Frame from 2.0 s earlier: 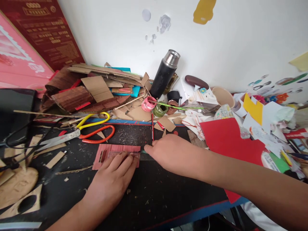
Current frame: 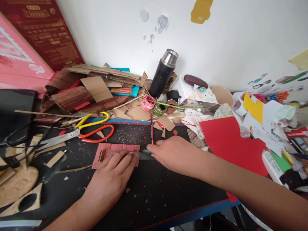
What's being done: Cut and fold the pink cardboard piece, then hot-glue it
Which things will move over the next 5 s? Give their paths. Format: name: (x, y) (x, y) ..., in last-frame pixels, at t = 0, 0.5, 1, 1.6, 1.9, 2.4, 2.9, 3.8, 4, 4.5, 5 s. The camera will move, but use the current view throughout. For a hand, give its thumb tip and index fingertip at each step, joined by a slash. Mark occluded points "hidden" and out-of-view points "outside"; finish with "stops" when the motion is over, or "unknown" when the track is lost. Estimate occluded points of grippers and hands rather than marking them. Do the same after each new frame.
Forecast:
pink cardboard piece: (116, 155) (116, 154) (116, 155) (116, 154) (116, 155) (116, 155) (117, 156) (125, 168) stops
green and black utility knife: (147, 151) (146, 152) (144, 152) (146, 152) (145, 152) (150, 154) (158, 139) (161, 141) (160, 141) (164, 141) (168, 140)
metal ruler: (135, 155) (135, 156) (135, 155) (135, 155) (135, 155) (135, 156) (137, 156) (141, 156) (141, 156) (141, 156) (142, 160)
left hand: (127, 167)/(138, 158) (128, 166)/(138, 157) (129, 167)/(137, 157) (130, 167)/(137, 158) (130, 167)/(136, 157) (129, 166)/(136, 157) (129, 164)/(138, 155) (134, 173)/(125, 145) (125, 172)/(122, 149) (117, 172)/(131, 157) (120, 169)/(132, 155)
right hand: (158, 153)/(154, 152) (156, 152)/(153, 151) (155, 153)/(151, 152) (160, 154)/(154, 152) (160, 154)/(154, 153) (156, 160)/(152, 155) (158, 145)/(152, 141) (161, 146)/(155, 142) (160, 147)/(154, 142) (164, 146)/(158, 142) (168, 144)/(162, 139)

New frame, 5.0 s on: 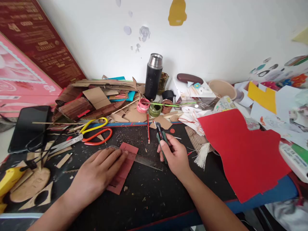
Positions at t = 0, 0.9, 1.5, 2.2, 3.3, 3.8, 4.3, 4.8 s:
left hand: (116, 167)/(128, 154) (119, 163)/(127, 151) (118, 163)/(127, 150) (118, 163)/(126, 151) (123, 158)/(128, 152) (121, 159)/(128, 152) stops

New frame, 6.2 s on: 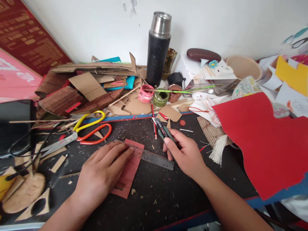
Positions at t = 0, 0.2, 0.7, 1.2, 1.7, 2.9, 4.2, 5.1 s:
green and black utility knife: (164, 132) (165, 132) (164, 132) (165, 132) (166, 131) (149, 149) (144, 149) (149, 150)
right hand: (165, 138)/(159, 134) (166, 139)/(160, 135) (165, 138)/(159, 133) (166, 138)/(161, 134) (166, 137)/(161, 135) (150, 155)/(148, 149) (157, 155)/(146, 145) (157, 155)/(157, 152)

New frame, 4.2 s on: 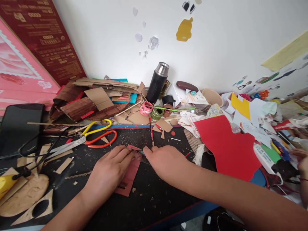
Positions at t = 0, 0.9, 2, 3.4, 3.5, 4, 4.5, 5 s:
right hand: (155, 158)/(145, 150) (155, 157)/(154, 155) (152, 158)/(147, 153) (154, 155)/(154, 155) stops

